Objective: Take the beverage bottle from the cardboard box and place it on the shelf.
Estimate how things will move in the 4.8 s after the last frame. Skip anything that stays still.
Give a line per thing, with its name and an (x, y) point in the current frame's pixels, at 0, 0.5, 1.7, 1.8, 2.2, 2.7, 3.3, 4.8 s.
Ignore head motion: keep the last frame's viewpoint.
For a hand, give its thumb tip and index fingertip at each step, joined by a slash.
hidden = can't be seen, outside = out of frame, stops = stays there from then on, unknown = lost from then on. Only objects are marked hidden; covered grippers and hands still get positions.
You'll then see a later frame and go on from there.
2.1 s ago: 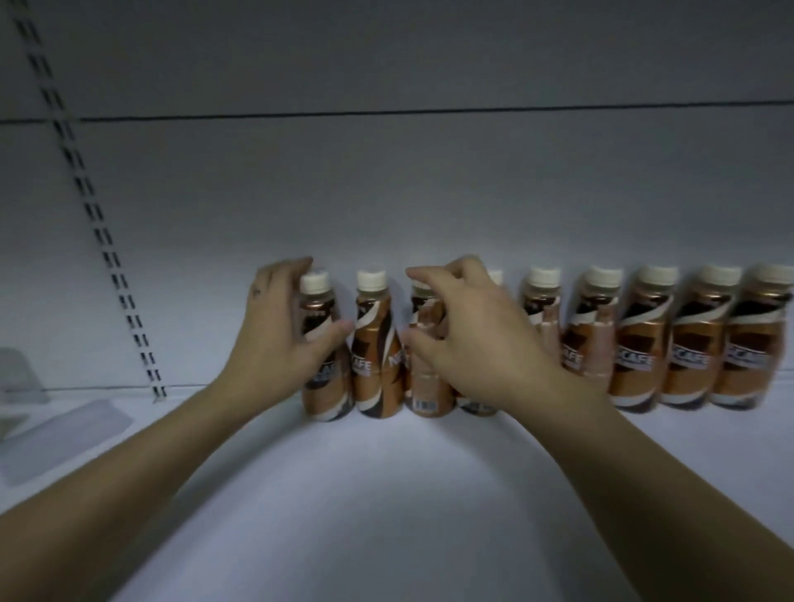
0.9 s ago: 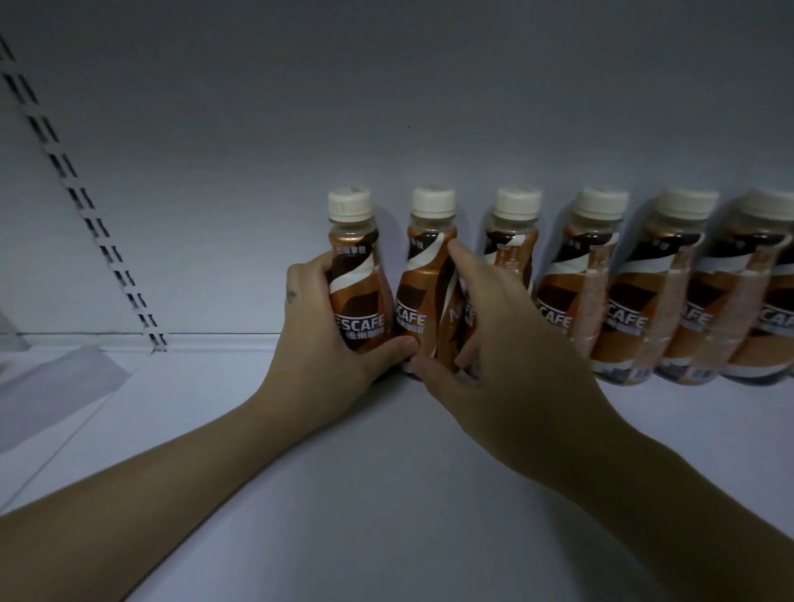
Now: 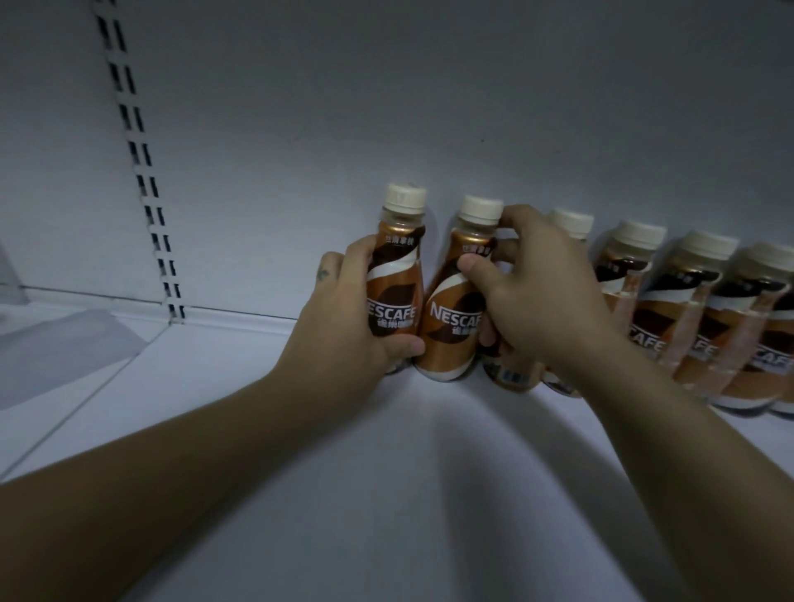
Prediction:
Nescafe coffee bottle: (396, 281) (408, 267) stops
Nescafe coffee bottle: (458, 293) (500, 316) stops
Nescafe coffee bottle: (521, 348) (521, 348) (549, 311) (549, 311) (558, 313) (680, 277) stops
Nescafe coffee bottle: (617, 283) (617, 283) (616, 314) (611, 314) (603, 312) (600, 330) stops
Nescafe coffee bottle: (672, 310) (672, 310) (672, 310) (672, 310) (672, 310) (672, 310) (701, 335) (689, 334)
Nescafe coffee bottle: (732, 320) (732, 320) (732, 320) (732, 320) (732, 320) (732, 320) (731, 338) (721, 330)
left hand: (427, 341)/(391, 234) (477, 265)/(423, 133) (612, 239)/(547, 206) (610, 243)/(543, 201) (586, 261)/(570, 227) (747, 245)/(745, 158) (778, 275)/(740, 240) (725, 271)/(690, 220)
right hand: (461, 253)/(478, 212) (696, 140)/(693, 142) (632, 244)/(628, 211) (632, 246)/(629, 213) (627, 246)/(621, 210) outside (735, 266)/outside (741, 295)/(769, 250)

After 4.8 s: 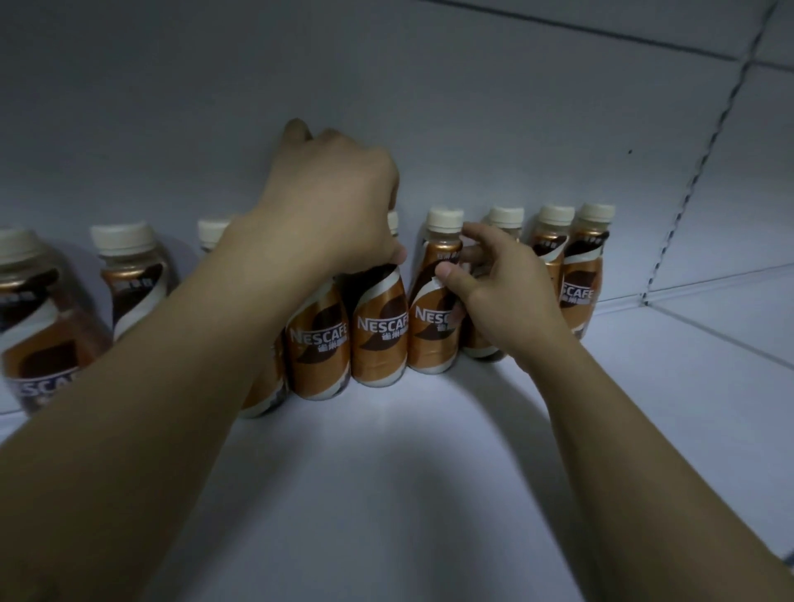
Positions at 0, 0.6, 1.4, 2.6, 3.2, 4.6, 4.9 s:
Nescafe coffee bottle: (380, 313) (393, 325) stops
Nescafe coffee bottle: (435, 295) (442, 304) (441, 301) (441, 307) (481, 321) stops
Nescafe coffee bottle: (491, 279) (491, 279) (494, 285) (490, 286) (508, 304) stops
Nescafe coffee bottle: (548, 251) (548, 251) (548, 251) (548, 251) (548, 251) (538, 291) (538, 293)
left hand: (411, 244)/(380, 202) (492, 240)/(483, 187) (465, 233)/(452, 211) (454, 247)/(448, 208) (550, 212)/(536, 162) (566, 223)/(547, 202) (548, 227)/(546, 196)
right hand: (437, 261)/(456, 215) (532, 215)/(544, 203) (479, 260)/(514, 231) (485, 259)/(503, 241) (613, 141)/(616, 133) (558, 273)/(571, 260) (571, 269)/(568, 262)

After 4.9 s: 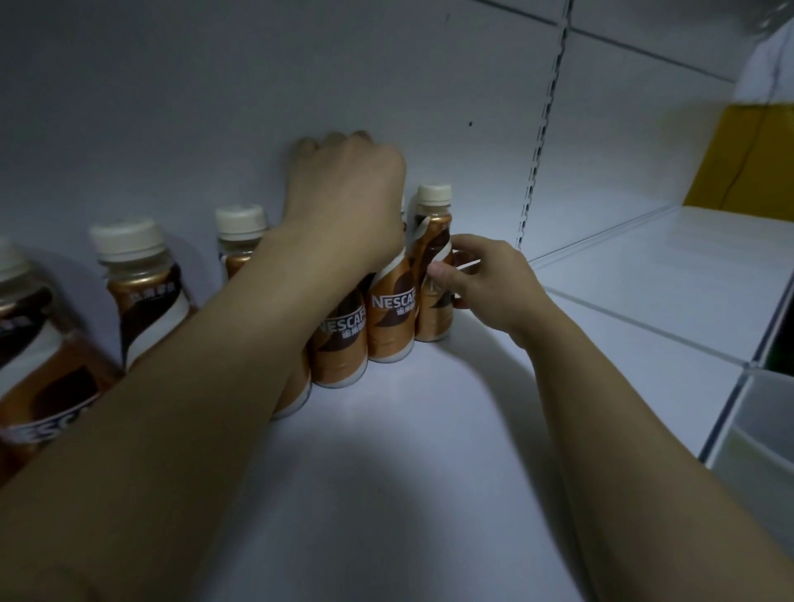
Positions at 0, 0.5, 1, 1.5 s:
Nescafe coffee bottle: (391, 295) (394, 295) (406, 281) (406, 281)
left hand: (393, 215)/(386, 179) (396, 219)/(383, 178) (389, 225)/(374, 152) (283, 309)/(259, 151)
right hand: (429, 260)/(427, 252) (436, 263)/(430, 244) (446, 239)/(457, 206) (344, 304)/(433, 173)

